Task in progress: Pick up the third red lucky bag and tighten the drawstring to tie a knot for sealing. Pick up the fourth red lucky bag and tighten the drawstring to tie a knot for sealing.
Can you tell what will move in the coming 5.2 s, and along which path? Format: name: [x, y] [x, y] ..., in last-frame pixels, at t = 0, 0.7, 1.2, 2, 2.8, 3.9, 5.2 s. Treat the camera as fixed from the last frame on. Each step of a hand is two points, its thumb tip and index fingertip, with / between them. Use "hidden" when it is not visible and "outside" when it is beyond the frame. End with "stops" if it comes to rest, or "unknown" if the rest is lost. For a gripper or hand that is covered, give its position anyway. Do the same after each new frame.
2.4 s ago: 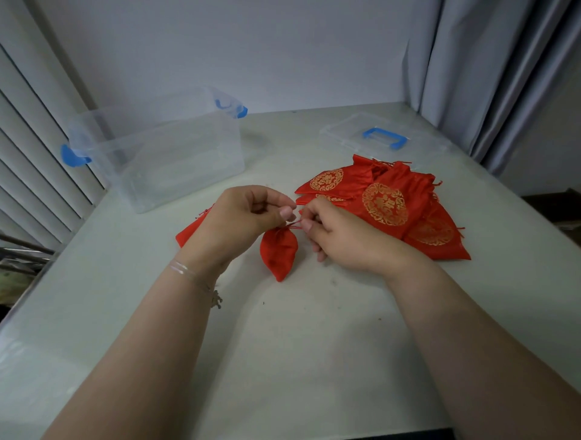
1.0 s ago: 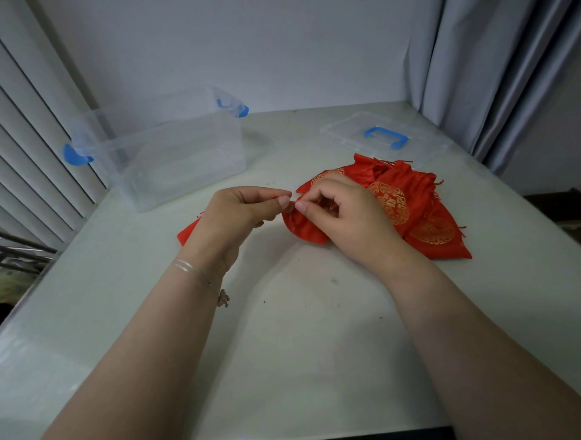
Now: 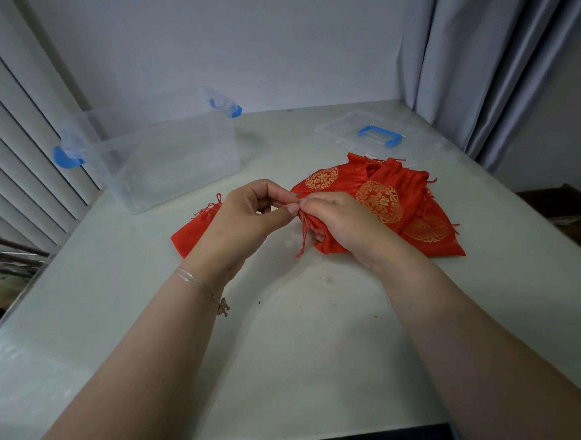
small plain red drawstring bag: [325, 236] [305, 239] [291, 241] [278, 231] [195, 228] stops
red lucky bag with gold emblem: [383, 199] [383, 199] [383, 199] [383, 199] [365, 213] [292, 240] [308, 237]
left hand: [300, 208]/[297, 204] [289, 202]/[298, 200] [291, 201]/[288, 202] [273, 202]/[272, 193] [275, 199]/[280, 200] [294, 200]/[302, 187] [226, 151]/[239, 181]
right hand: [298, 203]/[304, 222] [300, 192]/[293, 209] [300, 210]/[295, 209] [303, 194]/[303, 195] [366, 188]/[372, 187] [300, 187]/[298, 184] [309, 185]/[316, 200]

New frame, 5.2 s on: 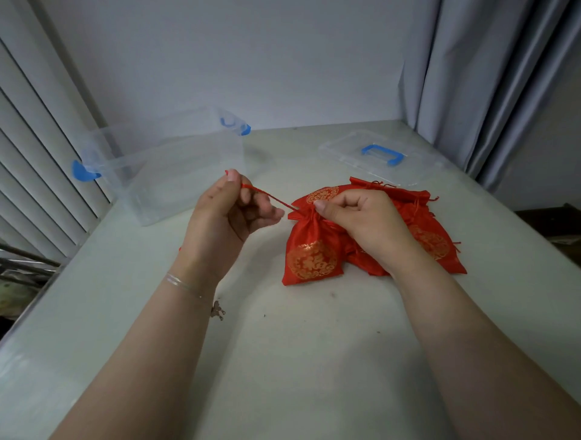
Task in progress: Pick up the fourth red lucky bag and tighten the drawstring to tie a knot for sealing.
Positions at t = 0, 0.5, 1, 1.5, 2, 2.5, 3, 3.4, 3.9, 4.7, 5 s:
red lucky bag with gold emblem: [314, 253] [312, 261] [314, 267] [312, 265] [309, 263] [309, 262] [308, 268] [302, 268] [313, 263] [308, 272] [302, 277]
left hand: [238, 170]/[250, 198] [292, 210]/[303, 216] [308, 231]/[312, 230] [309, 224]/[316, 219] [299, 213]/[302, 208] [294, 221]/[292, 211] [294, 220]/[301, 211] [294, 216]/[302, 212] [302, 216]/[305, 224] [305, 215]/[305, 219] [295, 216]/[285, 215]
right hand: [315, 203]/[321, 217] [314, 207]/[325, 230] [303, 206]/[303, 226] [316, 209]/[305, 216] [324, 194]/[320, 212] [331, 185]/[325, 200] [312, 208]/[309, 218] [310, 219]/[300, 211] [328, 212]/[329, 214] [317, 218]/[315, 217] [303, 224]/[301, 226]

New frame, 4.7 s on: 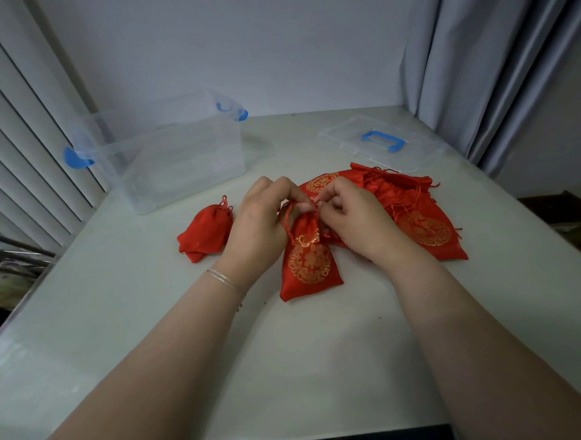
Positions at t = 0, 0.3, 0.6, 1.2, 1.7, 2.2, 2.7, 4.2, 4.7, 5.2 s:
red lucky bag with gold emblem: [309, 259] [303, 263] [302, 270] [302, 275] [301, 264] [301, 259] [299, 256] [300, 257] [304, 257] [305, 253]
left hand: [306, 201]/[306, 205] [295, 202]/[285, 201] [297, 210]/[296, 225] [300, 238]/[298, 230] [294, 211]/[294, 211] [290, 205]/[291, 204] [282, 216]/[285, 212] [301, 211]/[303, 207] [303, 211]/[300, 214] [295, 207]/[294, 211]
right hand: [318, 204]/[316, 203] [303, 210]/[301, 212] [297, 213]/[299, 217] [290, 222]/[285, 222] [305, 209]/[311, 225] [294, 219]/[292, 198] [301, 219]/[301, 231] [306, 206]/[298, 205] [312, 215]/[308, 213] [317, 203]/[317, 203]

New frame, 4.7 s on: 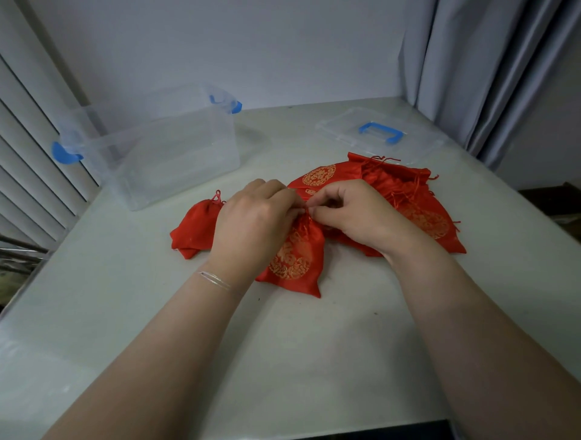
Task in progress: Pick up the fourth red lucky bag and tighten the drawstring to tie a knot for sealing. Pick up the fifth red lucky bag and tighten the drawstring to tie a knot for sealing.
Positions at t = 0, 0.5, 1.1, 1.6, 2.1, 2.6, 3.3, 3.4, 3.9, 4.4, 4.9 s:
red lucky bag with gold emblem: [296, 253] [296, 247] [230, 218] [217, 209] [195, 204] stops
red lucky bag with gold emblem: [388, 180] [388, 180] [388, 180] [368, 175] [368, 183] [345, 156] [276, 189] [261, 176] [277, 205] [292, 240] [302, 233]
left hand: [297, 205]/[294, 209] [288, 201]/[288, 205] [233, 181]/[221, 169] [199, 189]/[188, 186] [274, 196]/[272, 194] [258, 169]/[283, 186] [273, 196]/[262, 160] [260, 190]/[248, 152] [276, 192]/[262, 172] [266, 179]/[279, 183] [231, 185]/[239, 185]
right hand: [306, 209]/[302, 208] [311, 197]/[312, 197] [327, 179]/[325, 176] [373, 162]/[373, 158] [377, 181]/[384, 167] [369, 157]/[358, 146] [339, 169]/[335, 156] [316, 180]/[310, 179] [309, 165]/[287, 200] [303, 166]/[294, 201] [382, 161]/[335, 152]

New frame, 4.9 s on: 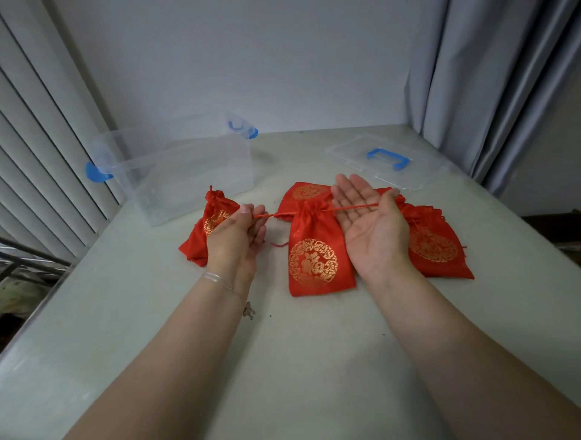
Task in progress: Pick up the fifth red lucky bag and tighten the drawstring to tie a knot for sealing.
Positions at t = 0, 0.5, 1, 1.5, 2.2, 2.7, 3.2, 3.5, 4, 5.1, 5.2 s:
red lucky bag with gold emblem: [316, 254] [321, 274] [313, 289] [301, 284] [302, 292] [307, 290] [321, 279] [330, 293] [305, 270] [303, 278] [297, 278]
left hand: [248, 206]/[254, 206] [251, 193]/[261, 195] [324, 231]/[296, 171] [307, 240]/[313, 220] [313, 251]/[314, 243] [311, 237]/[315, 241] [297, 240]/[300, 229] [310, 247]/[305, 234] [313, 230]/[318, 231] [305, 213]/[310, 216] [304, 213]/[308, 215]
right hand: [389, 188]/[346, 179] [324, 191]/[308, 223] [300, 216]/[304, 229] [323, 196]/[311, 208] [333, 201]/[324, 213] [340, 209]/[335, 215] [311, 224]/[319, 253] [311, 237]/[303, 228] [321, 229]/[320, 223] [322, 224]/[314, 218] [320, 225]/[311, 218]

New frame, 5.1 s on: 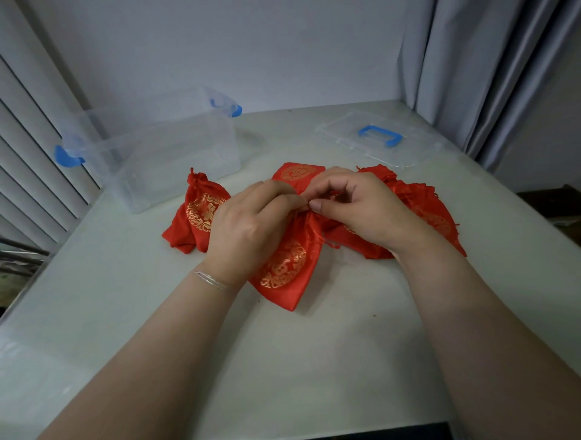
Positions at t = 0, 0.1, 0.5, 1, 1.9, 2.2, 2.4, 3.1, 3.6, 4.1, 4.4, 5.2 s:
red lucky bag with gold emblem: [288, 261] [282, 262] [280, 263] [297, 254] [273, 254] [288, 263] [333, 263] [308, 258] [303, 260] [293, 273] [292, 282] [288, 259]
left hand: [291, 193]/[296, 196] [289, 193]/[294, 195] [294, 196]/[297, 196] [290, 192]/[294, 200] [269, 198]/[283, 201] [287, 199]/[286, 208] [308, 204]/[300, 222] [290, 203]/[292, 200] [292, 204]/[291, 199] [298, 225]/[297, 213] [298, 233]/[294, 225] [281, 202]/[278, 199]
right hand: [309, 204]/[300, 197] [307, 205]/[297, 198] [308, 205]/[305, 208] [318, 192]/[318, 199] [307, 219]/[310, 227] [309, 214]/[311, 220] [302, 209]/[302, 225] [298, 198]/[290, 197] [297, 201]/[311, 173] [296, 211]/[290, 185] [294, 221]/[283, 207] [293, 211]/[296, 220]

